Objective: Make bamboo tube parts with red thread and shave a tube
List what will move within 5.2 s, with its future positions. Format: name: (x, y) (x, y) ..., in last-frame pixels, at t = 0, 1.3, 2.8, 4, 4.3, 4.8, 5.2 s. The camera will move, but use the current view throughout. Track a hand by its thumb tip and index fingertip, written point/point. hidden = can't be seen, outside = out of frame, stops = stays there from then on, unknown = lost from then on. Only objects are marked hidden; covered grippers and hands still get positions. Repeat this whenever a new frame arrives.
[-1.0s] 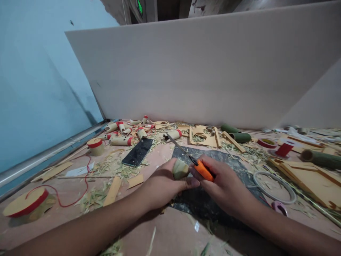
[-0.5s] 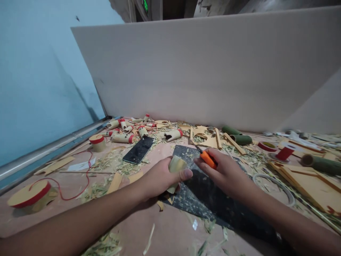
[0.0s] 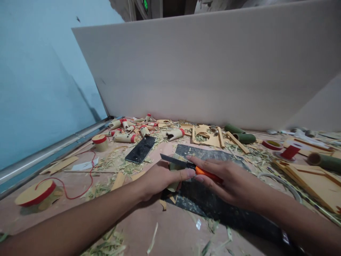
short shaved bamboo tube: (175, 175) (175, 172) (183, 174) (178, 166) (178, 164) (182, 166) (179, 183)
orange utility knife: (197, 170) (194, 166) (205, 165) (205, 162) (201, 161) (207, 152) (204, 161)
left hand: (197, 172)/(191, 171) (196, 165)/(185, 172) (206, 176)/(192, 173) (196, 164)/(187, 162) (193, 164)/(185, 154) (189, 177)/(190, 155) (185, 193)/(178, 166)
right hand: (199, 178)/(185, 159) (196, 173)/(186, 157) (201, 173)/(192, 155) (202, 169)/(195, 153) (202, 168)/(192, 153) (204, 156)/(202, 162) (201, 165)/(201, 171)

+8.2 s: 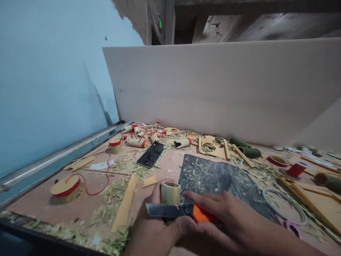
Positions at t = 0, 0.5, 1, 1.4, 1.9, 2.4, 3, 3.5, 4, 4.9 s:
short shaved bamboo tube: (170, 197) (167, 196) (174, 204) (172, 208) (174, 207) (177, 210) (168, 212) (167, 201) (172, 207) (169, 214)
orange utility knife: (194, 212) (190, 195) (204, 174) (208, 211) (195, 227) (198, 227) (207, 214) (208, 212) (200, 229) (206, 211)
left hand: (189, 214)/(175, 192) (183, 189)/(172, 199) (188, 195)/(179, 199) (188, 211)/(170, 190) (187, 238)/(182, 204) (195, 224)/(183, 212) (189, 219)/(176, 209) (180, 201)/(168, 181) (188, 237)/(180, 208) (189, 218)/(175, 213)
right hand: (196, 224)/(182, 196) (187, 208)/(182, 187) (202, 175)/(209, 186) (210, 225)/(204, 201) (196, 246)/(188, 210) (199, 240)/(190, 209) (209, 227)/(203, 200) (208, 223)/(205, 197) (202, 241)/(193, 208) (206, 221)/(205, 197)

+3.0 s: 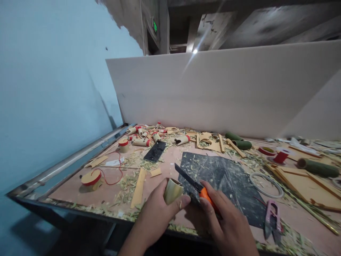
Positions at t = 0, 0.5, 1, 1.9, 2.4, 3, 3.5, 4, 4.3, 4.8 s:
short shaved bamboo tube: (172, 192) (171, 185) (175, 190) (173, 193) (177, 194) (176, 191) (175, 191) (174, 192) stops
orange utility knife: (202, 192) (203, 191) (197, 203) (202, 191) (200, 193) (204, 187) (200, 188) (206, 181) (198, 193) (195, 196)
left hand: (188, 194)/(179, 191) (181, 183)/(171, 171) (188, 208)/(182, 190) (188, 194)/(178, 194) (188, 209)/(184, 191) (188, 199)/(179, 198) (188, 199)/(182, 198) (188, 195)/(178, 185) (186, 195)/(174, 178) (188, 200)/(178, 186)
right hand: (204, 199)/(200, 182) (203, 198)/(201, 180) (199, 210)/(192, 189) (202, 196)/(201, 181) (189, 194)/(188, 202) (192, 185)/(191, 193) (186, 188)/(188, 198) (199, 188)/(202, 180) (200, 202)/(195, 183) (198, 204)/(192, 185)

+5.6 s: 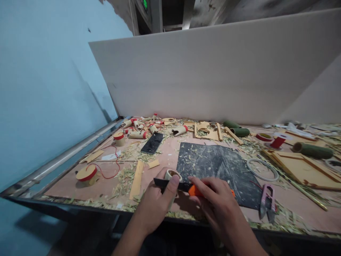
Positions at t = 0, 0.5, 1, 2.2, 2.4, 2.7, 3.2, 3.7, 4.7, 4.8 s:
orange utility knife: (192, 189) (190, 190) (190, 193) (189, 194) (189, 195) (190, 197) (190, 193) (192, 191) (192, 185) (196, 179)
left hand: (178, 175)/(178, 184) (186, 192)/(182, 179) (188, 191)/(181, 185) (185, 189)/(179, 182) (185, 191)/(180, 181) (187, 199)/(179, 177) (188, 191)/(179, 186) (188, 197)/(180, 181) (189, 180)/(177, 181) (188, 180)/(177, 182)
right hand: (195, 195)/(188, 180) (195, 197)/(185, 179) (193, 200)/(182, 182) (193, 200)/(185, 182) (192, 202)/(184, 184) (192, 203)/(182, 184) (192, 200)/(184, 182) (196, 196)/(186, 180) (195, 192)/(190, 176) (198, 185)/(195, 171)

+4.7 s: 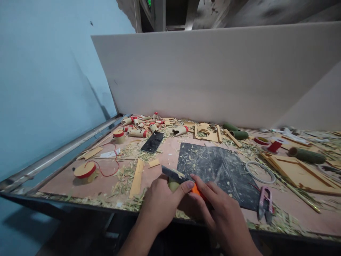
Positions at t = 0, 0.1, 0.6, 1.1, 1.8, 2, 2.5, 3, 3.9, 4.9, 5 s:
short shaved bamboo tube: (175, 183) (175, 182) (172, 183) (172, 181) (169, 183) (169, 181) (171, 183) (170, 190) hidden (174, 182) (174, 182)
orange utility knife: (193, 186) (197, 180) (200, 183) (191, 197) (201, 176) (200, 180) (193, 189) (202, 184) (211, 186) (192, 194) (192, 194)
left hand: (190, 180)/(177, 181) (189, 180)/(177, 182) (189, 188)/(179, 179) (187, 205)/(181, 184) (186, 182)/(175, 184) (186, 181)/(174, 183) (189, 183)/(181, 183) (168, 174)/(173, 182) unknown
right hand: (197, 192)/(191, 176) (200, 186)/(195, 172) (202, 190)/(197, 174) (194, 203)/(185, 186) (200, 184)/(197, 170) (201, 187)/(199, 171) (197, 196)/(191, 180) (204, 193)/(200, 173) (213, 183)/(196, 191) (194, 202)/(185, 182) (195, 202)/(186, 181)

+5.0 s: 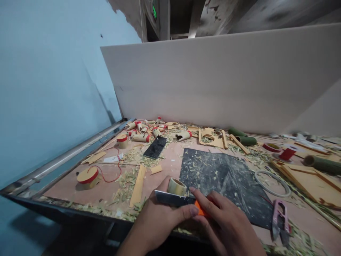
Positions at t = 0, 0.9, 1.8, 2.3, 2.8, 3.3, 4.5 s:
orange utility knife: (196, 205) (202, 201) (209, 186) (199, 206) (208, 191) (200, 203) (209, 191)
left hand: (195, 206)/(185, 194) (188, 198)/(182, 182) (192, 196)/(179, 187) (195, 202)/(185, 195) (192, 195)/(180, 189) (193, 197)/(184, 197) (187, 200)/(182, 178)
right hand: (199, 214)/(190, 191) (204, 209)/(196, 187) (209, 192)/(208, 176) (200, 213)/(192, 191) (209, 197)/(204, 180) (199, 210)/(194, 188) (208, 198)/(209, 183)

